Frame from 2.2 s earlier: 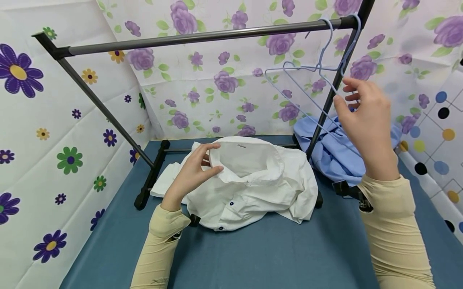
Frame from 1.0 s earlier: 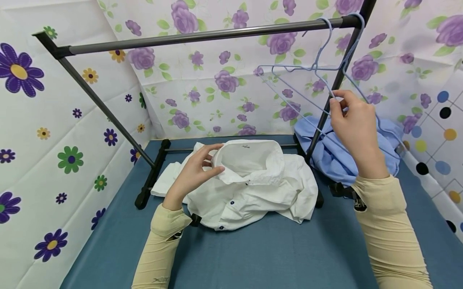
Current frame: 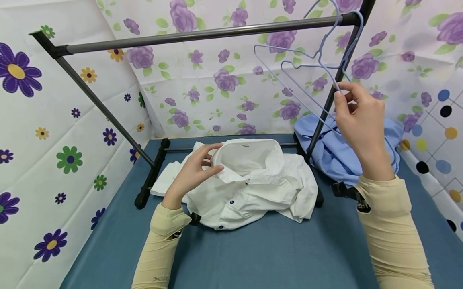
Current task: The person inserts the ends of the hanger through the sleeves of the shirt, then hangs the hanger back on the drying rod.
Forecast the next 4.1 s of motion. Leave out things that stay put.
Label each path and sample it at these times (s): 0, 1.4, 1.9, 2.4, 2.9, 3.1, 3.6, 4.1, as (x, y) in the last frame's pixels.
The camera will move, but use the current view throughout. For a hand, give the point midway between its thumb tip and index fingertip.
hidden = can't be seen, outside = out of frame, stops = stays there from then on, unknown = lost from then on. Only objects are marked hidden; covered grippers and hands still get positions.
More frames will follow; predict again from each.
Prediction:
light blue wire hanger: (320, 79) (309, 127) (309, 154) (308, 157) (296, 161) (292, 162) (295, 161) (285, 161)
right hand: (332, 89) (341, 136) (343, 152) (342, 156) (330, 160) (327, 161) (327, 162) (315, 162)

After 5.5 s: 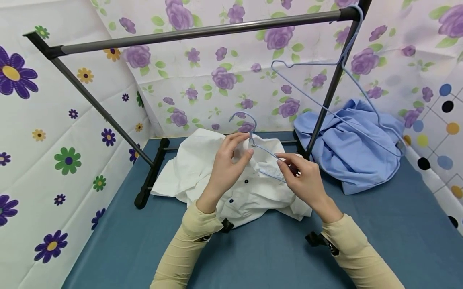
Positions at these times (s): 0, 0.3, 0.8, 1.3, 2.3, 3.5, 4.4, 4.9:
light blue wire hanger: (253, 156) (256, 155) (256, 154) (263, 153) (262, 157) (257, 159) (248, 157) (245, 159)
left hand: (248, 142) (251, 142) (228, 134) (202, 127) (217, 151) (232, 146) (236, 153) (233, 158)
right hand: (275, 159) (275, 160) (278, 161) (286, 161) (284, 162) (281, 165) (270, 163) (269, 164)

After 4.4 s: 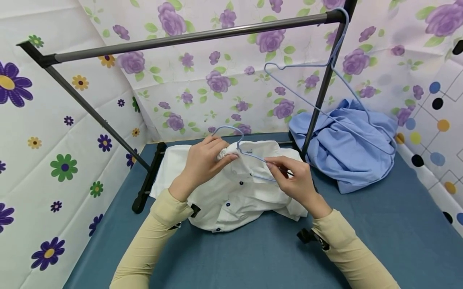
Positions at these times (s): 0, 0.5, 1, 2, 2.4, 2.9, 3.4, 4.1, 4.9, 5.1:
light blue wire hanger: (242, 159) (239, 160) (237, 161) (230, 157) (217, 145) (206, 140) (203, 137) (210, 142) (223, 148) (238, 151)
left hand: (230, 155) (227, 160) (225, 161) (221, 157) (210, 149) (199, 145) (184, 146) (187, 147) (194, 156) (207, 160)
right hand: (264, 164) (262, 165) (282, 143) (276, 160) (279, 159) (280, 154) (285, 148) (282, 151) (270, 159) (266, 155)

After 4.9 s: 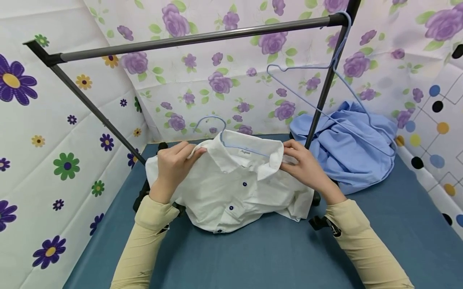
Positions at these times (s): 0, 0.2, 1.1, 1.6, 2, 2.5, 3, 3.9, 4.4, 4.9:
white button-up shirt: (237, 184) (237, 185) (240, 187) (241, 186) (240, 186) (240, 187) (239, 188) (233, 178) (225, 165) (224, 160)
light blue wire hanger: (226, 148) (240, 152) (262, 153) (279, 147) (273, 149) (261, 153) (245, 147) (212, 130) (194, 113) (193, 105)
left hand: (197, 155) (210, 159) (214, 155) (191, 146) (207, 156) (209, 164) (197, 158) (165, 148) (147, 137) (146, 130)
right hand: (271, 160) (268, 156) (274, 154) (287, 150) (280, 152) (274, 154) (278, 154) (292, 150) (298, 132) (300, 124)

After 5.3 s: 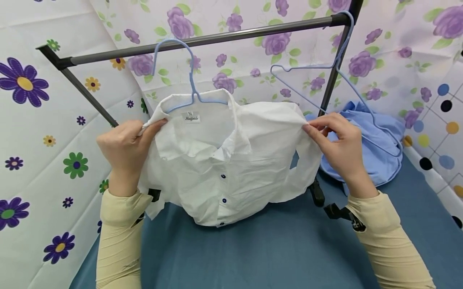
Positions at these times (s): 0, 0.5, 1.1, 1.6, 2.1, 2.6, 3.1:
white button-up shirt: (226, 163) (226, 161) (234, 176) (236, 178) (235, 172) (239, 172) (244, 179)
light blue wire hanger: (195, 110) (194, 106) (229, 130) (231, 135) (246, 118) (248, 116) (238, 128)
left hand: (149, 135) (150, 132) (177, 142) (180, 147) (159, 132) (190, 179) (217, 199)

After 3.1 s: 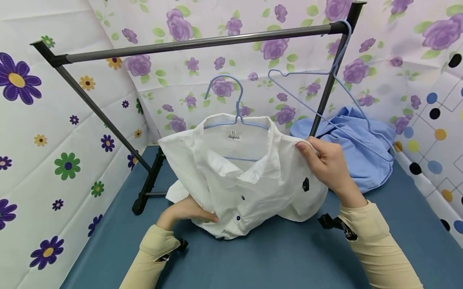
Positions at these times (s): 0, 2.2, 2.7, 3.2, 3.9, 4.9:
white button-up shirt: (242, 181) (185, 175) (191, 191) (185, 174) (195, 153) (188, 171)
light blue wire hanger: (238, 130) (187, 130) (184, 151) (175, 118) (194, 87) (184, 114)
right hand: (298, 153) (261, 158) (251, 170) (251, 159) (239, 132) (215, 147)

